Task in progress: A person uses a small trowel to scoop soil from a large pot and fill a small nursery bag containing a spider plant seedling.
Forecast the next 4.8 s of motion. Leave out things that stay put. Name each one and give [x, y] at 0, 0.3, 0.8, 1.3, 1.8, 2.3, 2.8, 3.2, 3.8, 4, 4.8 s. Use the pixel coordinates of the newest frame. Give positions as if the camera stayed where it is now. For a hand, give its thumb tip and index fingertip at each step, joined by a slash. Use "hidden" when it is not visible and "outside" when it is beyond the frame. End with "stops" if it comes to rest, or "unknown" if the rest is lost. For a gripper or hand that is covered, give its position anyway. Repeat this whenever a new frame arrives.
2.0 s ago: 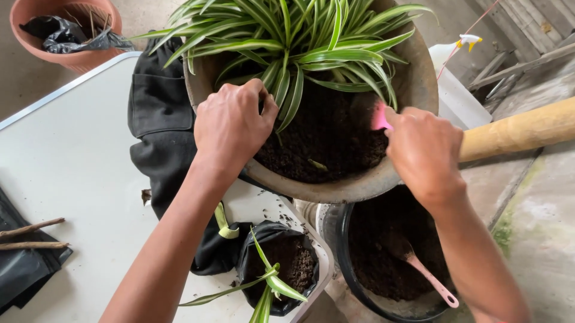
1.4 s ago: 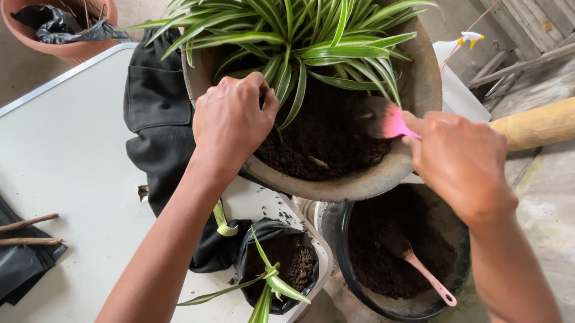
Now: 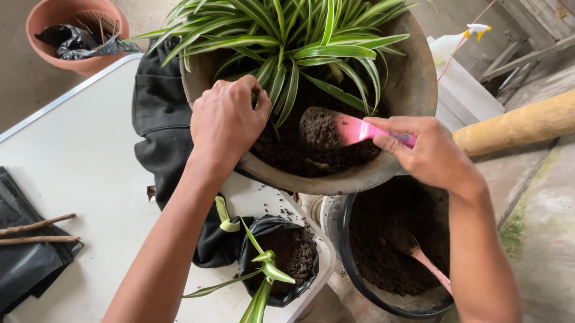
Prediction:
bright pink trowel: [349, 130] [350, 127] [363, 125] [352, 239] [326, 243] [323, 252] [325, 268] [317, 258] [314, 259] [307, 257] [289, 255]
spider plant seedling: [268, 266] [268, 266] [268, 266] [268, 266] [267, 268] [268, 277] [258, 281] [253, 285] [259, 277] [256, 275] [254, 280]
left hand: [259, 93]/[252, 101] [257, 93]/[256, 96] [250, 92]/[260, 90] [260, 293]/[248, 255] [280, 271]/[271, 266] [275, 272]/[272, 267] [263, 275]/[263, 267] [253, 275]/[252, 242] [266, 239]/[264, 225] [248, 261]/[251, 253] [256, 230]/[260, 233]
right hand: [372, 140]/[365, 119] [371, 135]/[361, 120] [386, 134]/[375, 117] [378, 252]/[365, 225] [344, 259]/[336, 240] [347, 271]/[339, 262] [353, 279]/[346, 263] [344, 265]/[336, 249] [340, 270]/[334, 251] [332, 267]/[327, 249] [314, 261]/[311, 240]

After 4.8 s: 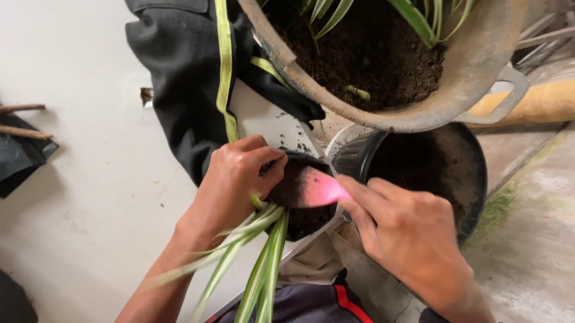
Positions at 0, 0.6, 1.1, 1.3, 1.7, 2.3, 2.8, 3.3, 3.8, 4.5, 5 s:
bright pink trowel: [316, 188] [347, 203] [355, 207] [337, 195] [324, 185] [329, 191] [317, 188] [321, 182] [321, 186] [318, 182] [316, 184]
left hand: [278, 157]/[281, 161] [276, 158]/[280, 161] [276, 158]/[280, 160] [276, 157]/[280, 159] [274, 156]/[278, 159] [276, 154]/[277, 156] [274, 157]/[278, 158] [274, 156]/[278, 155] stops
right hand: [347, 198]/[344, 176] [377, 219]/[370, 194] [383, 223]/[376, 199] [365, 217]/[358, 193] [351, 201]/[345, 176] [357, 207]/[352, 181] [344, 200]/[336, 178] [350, 191]/[342, 170] [349, 198]/[342, 176] [343, 196]/[335, 171] [338, 200]/[335, 173]

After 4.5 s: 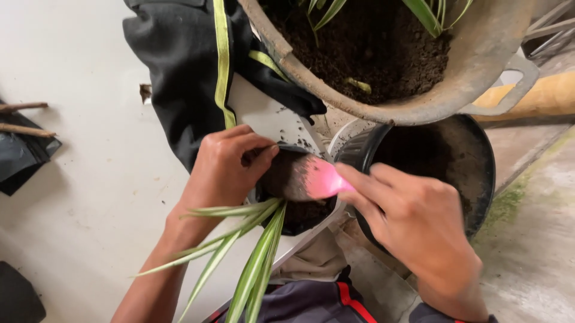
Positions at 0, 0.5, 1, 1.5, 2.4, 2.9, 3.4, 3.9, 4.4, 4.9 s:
bright pink trowel: [319, 179] [317, 181] [320, 189] [333, 193] [334, 193] [338, 203] [344, 218] [346, 200] [420, 38] outside
left hand: [275, 150]/[275, 148] [276, 149]/[276, 149] [277, 155]/[272, 155] [305, 149]/[303, 157] [314, 145]/[310, 148] [310, 144]/[307, 152] [308, 145]/[304, 153] [310, 149]/[314, 151] outside outside
right hand: [344, 193]/[336, 167] [339, 197]/[336, 170] [341, 217]/[341, 180] [354, 221]/[351, 184] [356, 221]/[350, 186] [362, 231]/[357, 197] [369, 244]/[365, 217] [375, 218]/[366, 195] [448, 58]/[442, 32] [392, 8]/[398, 2]

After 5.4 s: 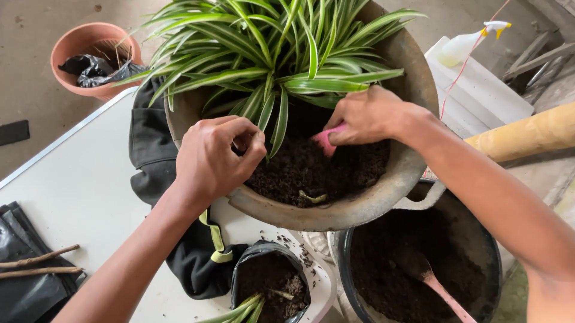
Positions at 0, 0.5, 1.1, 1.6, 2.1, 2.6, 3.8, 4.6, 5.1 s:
bright pink trowel: [326, 141] [323, 131] [325, 122] [325, 143] [334, 114] [327, 138] [320, 132] [325, 126] [331, 119]
left hand: [258, 136]/[256, 144] [259, 140]/[256, 145] [264, 146]/[260, 148] [267, 144]/[258, 148] [267, 143]/[257, 151] [266, 143]/[256, 150] [266, 139]/[257, 147] stops
right hand: [327, 136]/[340, 143] [336, 131]/[330, 127] [336, 117]/[333, 116] [331, 148]/[330, 142] [340, 107]/[353, 110] [328, 137]/[331, 134] [327, 135]/[331, 134] [331, 118]/[335, 120] [339, 107]/[342, 113]

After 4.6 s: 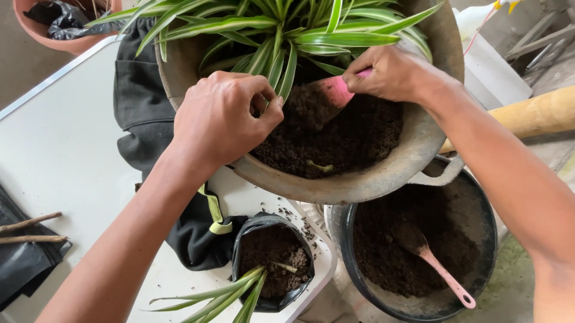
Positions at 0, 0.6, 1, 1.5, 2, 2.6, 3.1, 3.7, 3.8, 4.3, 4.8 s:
bright pink trowel: [334, 92] [343, 82] [332, 90] [335, 92] [338, 86] [343, 222] [332, 255] [323, 255] [321, 253] [318, 267] [316, 264]
spider plant seedling: [254, 277] [254, 277] [254, 277] [254, 277] [254, 277] [254, 277] [266, 283] [268, 287] [267, 283] [261, 272] [259, 276]
left hand: [275, 100]/[263, 111] [276, 98]/[262, 109] [277, 99]/[263, 108] [275, 100]/[263, 110] [264, 93]/[259, 101] [199, 290]/[202, 253] [264, 298]/[273, 270] [267, 298]/[269, 276] [255, 305]/[266, 268] [270, 276]/[257, 270] [268, 279]/[261, 274]
right hand: [343, 81]/[345, 85] [354, 69]/[354, 77] [362, 64]/[359, 77] [339, 89]/[339, 88] [346, 79]/[345, 79] [371, 241]/[352, 197] [350, 274]/[340, 235] [341, 275]/[336, 243] [341, 274]/[333, 244] [330, 295]/[327, 252] [329, 289]/[323, 248]

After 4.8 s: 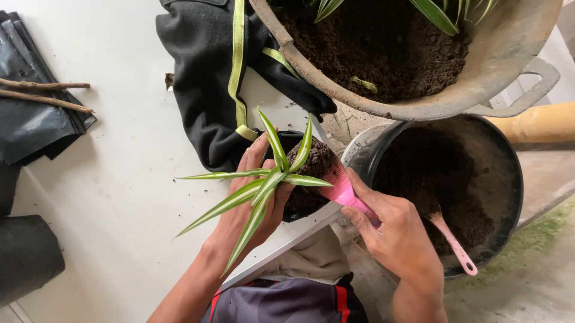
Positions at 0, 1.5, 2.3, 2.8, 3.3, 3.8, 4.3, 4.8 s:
bright pink trowel: [337, 185] [335, 185] [322, 162] [343, 173] [347, 191] [327, 207] [339, 193] [347, 191]
spider plant seedling: [281, 176] [280, 190] [280, 199] [279, 201] [298, 168] [306, 165] [299, 167] [294, 164]
left hand: [292, 177]/[282, 177] [268, 203]/[289, 180] [278, 198]/[290, 195] [270, 196]/[286, 196] [294, 178]/[292, 164] [304, 179]/[297, 159] [297, 177]/[286, 166] [297, 168]/[295, 165]
right hand: [344, 211]/[348, 170] [356, 206]/[353, 173] [340, 169]/[350, 163] [359, 184]/[357, 163] [365, 215]/[363, 175] [343, 232]/[338, 190] [349, 212]/[351, 182] [357, 210]/[355, 175]

